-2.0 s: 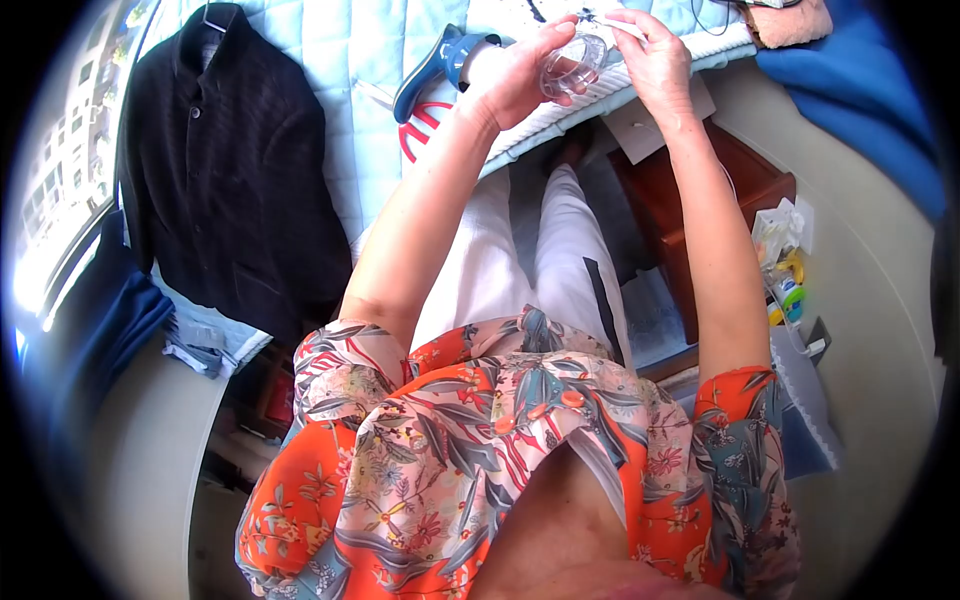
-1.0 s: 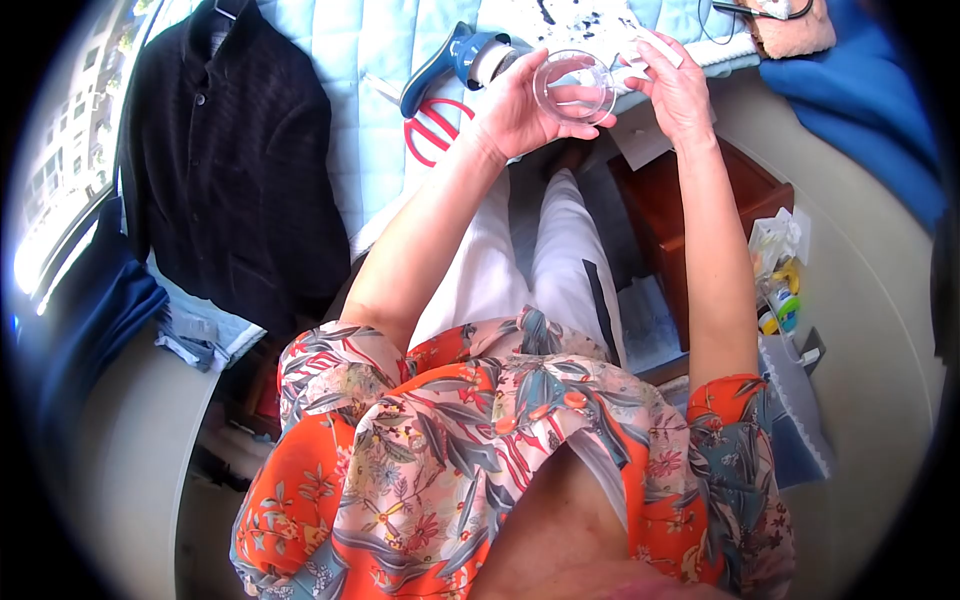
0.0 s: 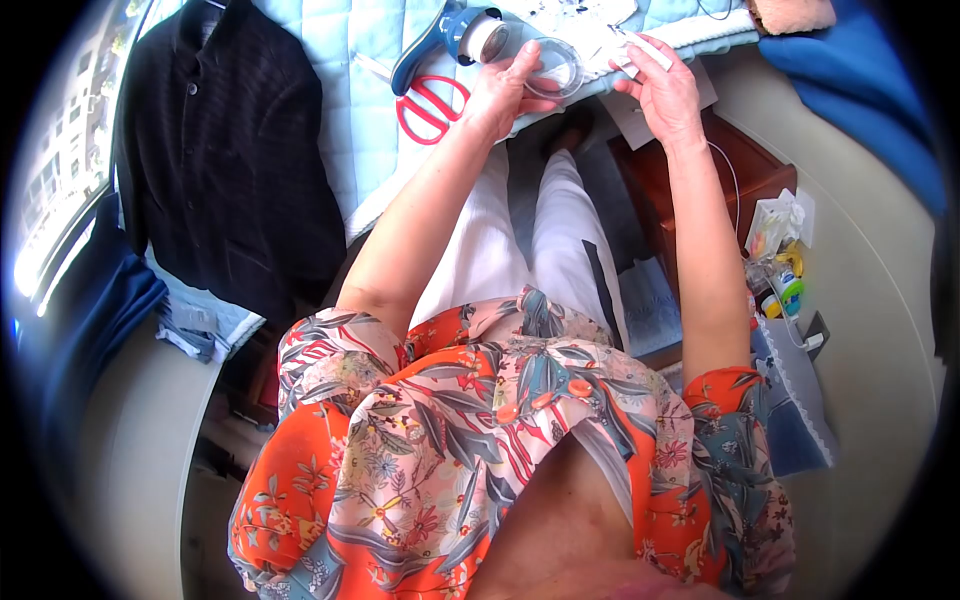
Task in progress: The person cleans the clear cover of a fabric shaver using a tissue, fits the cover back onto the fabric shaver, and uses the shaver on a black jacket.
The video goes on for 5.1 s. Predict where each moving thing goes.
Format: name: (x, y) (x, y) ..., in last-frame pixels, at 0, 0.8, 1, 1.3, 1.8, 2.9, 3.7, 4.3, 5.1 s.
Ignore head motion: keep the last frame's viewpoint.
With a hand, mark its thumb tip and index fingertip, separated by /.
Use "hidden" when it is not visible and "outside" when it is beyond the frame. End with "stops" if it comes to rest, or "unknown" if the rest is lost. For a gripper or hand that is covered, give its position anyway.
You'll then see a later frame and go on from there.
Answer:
white tissue: (639, 51) (623, 40) (620, 51) (610, 63) (601, 51) (608, 62) (615, 76) (618, 75) (593, 50)
left hand: (535, 44)/(539, 66) (615, 44)/(608, 41) (604, 37)/(606, 40) (591, 42)/(597, 46) (583, 36)/(579, 28) (578, 51)/(575, 41) (583, 70)/(597, 38) (590, 87)/(578, 63) (527, 77)/(510, 67)
right hand: (632, 49)/(629, 35) (625, 41)/(614, 24) (668, 35)/(618, 20) (637, 43)/(619, 24) (632, 46)/(621, 32) (633, 60)/(615, 47) (619, 74)/(617, 62) (623, 67)/(615, 63) (584, 56)/(598, 56)

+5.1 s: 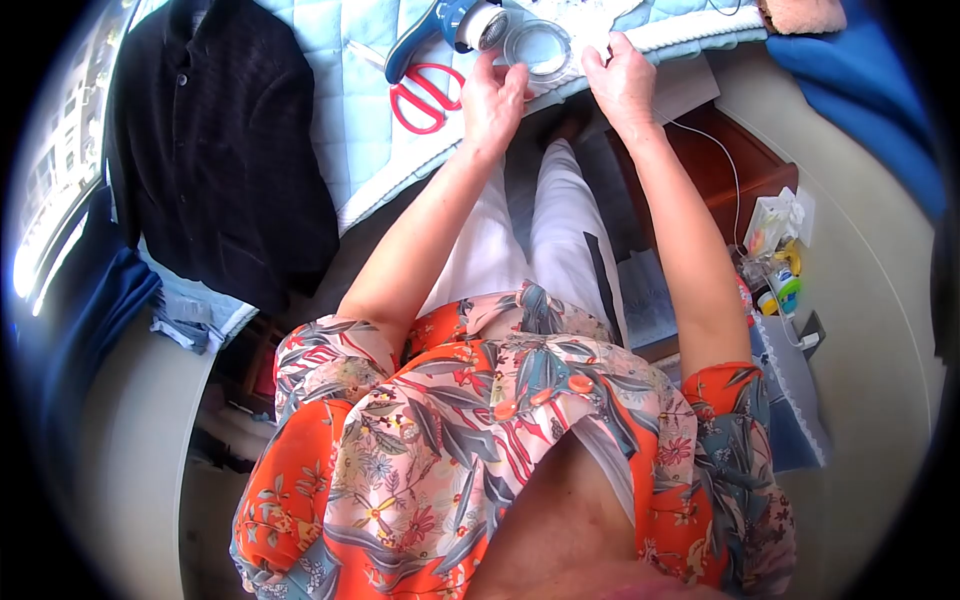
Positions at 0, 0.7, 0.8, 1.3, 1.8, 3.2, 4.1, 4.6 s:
clear plastic shaver cover: (537, 48) (554, 53) (556, 58) (568, 66) (568, 55) (588, 36) (549, 25) (549, 22)
white tissue: (595, 40) (592, 50) (593, 50) (597, 36) (584, 53) (584, 60) outside outside
left hand: (527, 67)/(509, 56) (535, 30)/(550, 32) (538, 28)/(561, 30) (555, 28)/(594, 50) (554, 5)/(575, 9) outside outside/(568, 6) outside/(577, 9)
right hand: (586, 46)/(601, 46) (582, 49)/(593, 44) (583, 51)/(593, 45) (603, 35)/(594, 19) (579, 54)/(590, 60) (587, 48)/(581, 58) outside outside

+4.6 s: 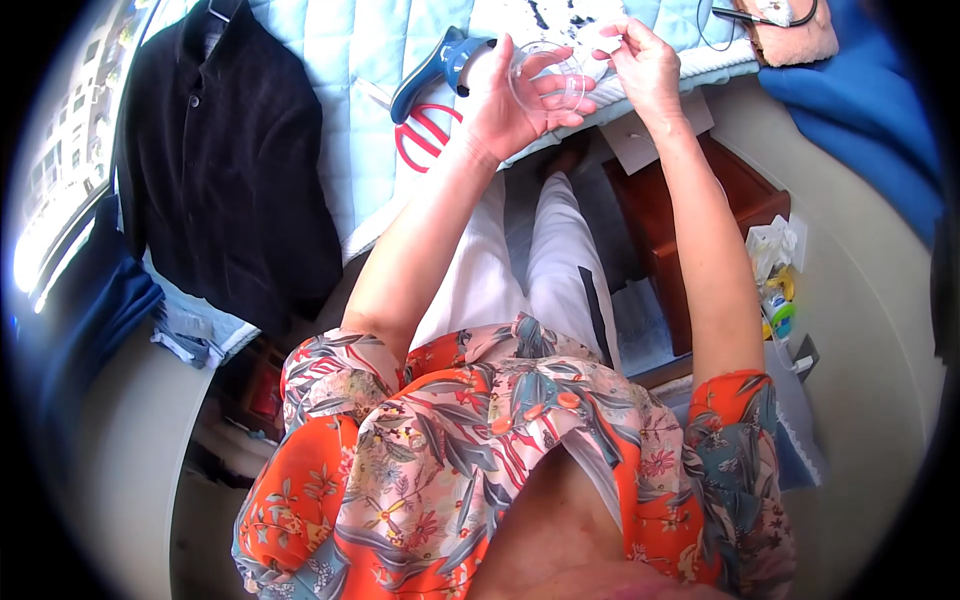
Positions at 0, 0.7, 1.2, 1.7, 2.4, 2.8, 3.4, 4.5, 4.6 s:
clear plastic shaver cover: (546, 78) (560, 83) (563, 94) (581, 90) (573, 120) (571, 147) (685, 227) (762, 284) (767, 310)
white tissue: (605, 43) (614, 37) (606, 40) (591, 46) (597, 29) (634, 36) stops
white tissue: (798, 237) (798, 237) (798, 237) (798, 237) (798, 237) (798, 237) (805, 247) (829, 325) (829, 327)
left hand: (501, 33)/(575, 55) (523, 34)/(585, 62) (529, 47)/(589, 76) (544, 36)/(612, 78) (545, 66)/(607, 114) (562, 91)/(612, 139) (692, 182)/(708, 216) (792, 237)/(785, 276) (804, 264)/(791, 300)
right hand: (606, 38)/(599, 29) (609, 38)/(617, 18) (613, 33)/(621, 24) (600, 51)/(601, 35) (620, 33)/(625, 30) (670, 152)/(675, 142) (806, 279)/(807, 274) (832, 361)/(837, 331) (830, 369)/(838, 333)

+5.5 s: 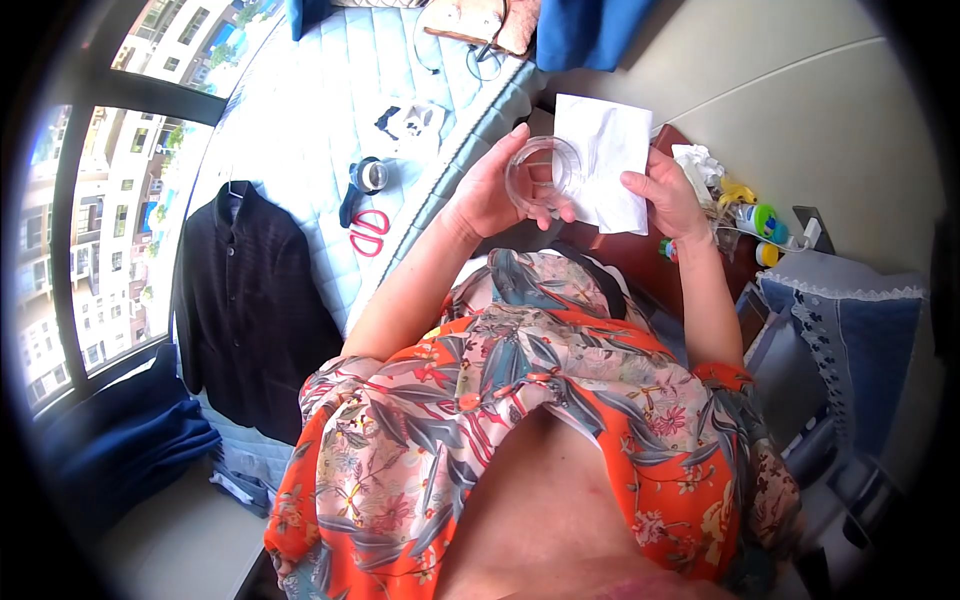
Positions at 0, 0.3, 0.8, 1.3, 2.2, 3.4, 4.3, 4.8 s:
clear plastic shaver cover: (543, 177) (496, 165) (530, 156) (532, 162) (537, 174) (510, 152) (507, 150) (508, 165)
white tissue: (603, 162) (607, 182) (588, 169) (613, 133) (566, 139) (539, 217) (527, 201) (536, 177)
left hand: (519, 123)/(573, 151) (459, 112)/(530, 127) (496, 106)/(558, 129) (496, 111)/(568, 141) (508, 123)/(564, 161) (521, 169)/(523, 129) (539, 187)/(516, 117) (537, 210)/(517, 125)
right hand: (625, 172)/(611, 151) (656, 172)/(632, 175) (628, 140)/(605, 115) (605, 131)/(600, 113) (540, 136)/(556, 133) (512, 184)/(511, 205) (515, 203)/(507, 185) (541, 174)/(518, 169)

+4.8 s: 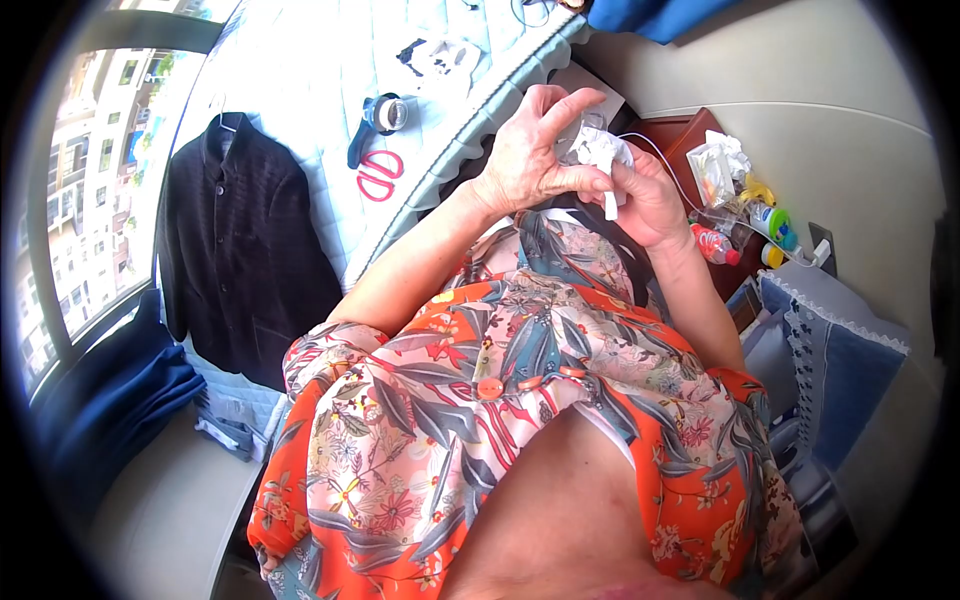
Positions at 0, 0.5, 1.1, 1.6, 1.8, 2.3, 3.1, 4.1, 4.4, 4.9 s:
clear plastic shaver cover: (581, 141) (550, 125) (429, 87) (414, 83) (413, 78) (416, 79) (409, 91) (443, 95) (437, 96) (424, 101)
white tissue: (602, 156) (577, 126) (463, 86) (454, 61) (448, 57) (449, 54) (440, 58) (456, 55) (465, 63) (455, 69)
left hand: (607, 199)/(596, 98) (583, 181)/(556, 84) (430, 76)/(419, 70) (370, 78)/(421, 71) (369, 74)/(424, 62) (377, 61)/(421, 69) (378, 66)/(416, 70) (399, 73)/(443, 68) (394, 78)/(445, 82) (384, 91)/(438, 86)
right hand: (618, 162)/(590, 148) (589, 115)/(571, 118) (466, 71)/(454, 72) (450, 62)/(449, 53) (448, 58)/(437, 52) (444, 54)/(432, 59) (442, 57)/(428, 62) (455, 62)/(455, 55) (459, 61)/(456, 56) (457, 84)/(434, 67)

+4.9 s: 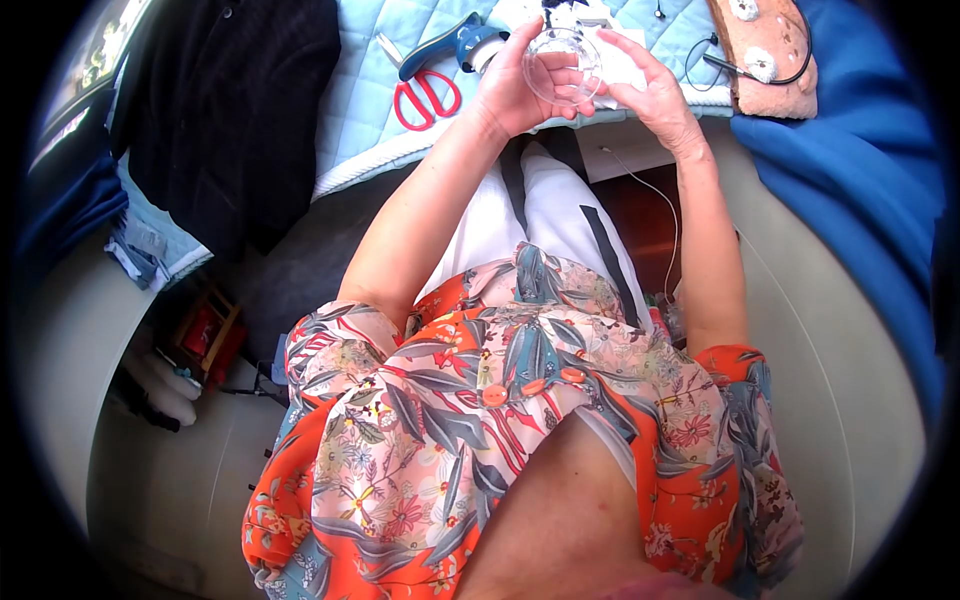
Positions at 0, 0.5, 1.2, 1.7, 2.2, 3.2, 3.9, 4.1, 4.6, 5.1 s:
white tissue: (618, 61) (611, 50) (599, 50) (592, 51) (588, 58) (590, 66) (600, 66) (596, 69) (595, 77) (589, 77)
left hand: (527, 18)/(590, 65) (526, 15)/(572, 46) (542, 24)/(569, 49) (559, 32)/(568, 49) (543, 31)/(574, 66) (543, 30)/(579, 72) (565, 32)/(584, 39) (572, 32)/(585, 31) (570, 35)/(573, 33) (563, 18)/(577, 21)
right hand: (609, 78)/(597, 38) (603, 51)/(611, 41) (589, 48)/(599, 43) (579, 37)/(575, 26) (584, 50)/(575, 38) (586, 64)/(577, 56) (589, 42)/(579, 42) (586, 48)/(578, 52) (582, 68)/(569, 48) (575, 61)/(564, 24)

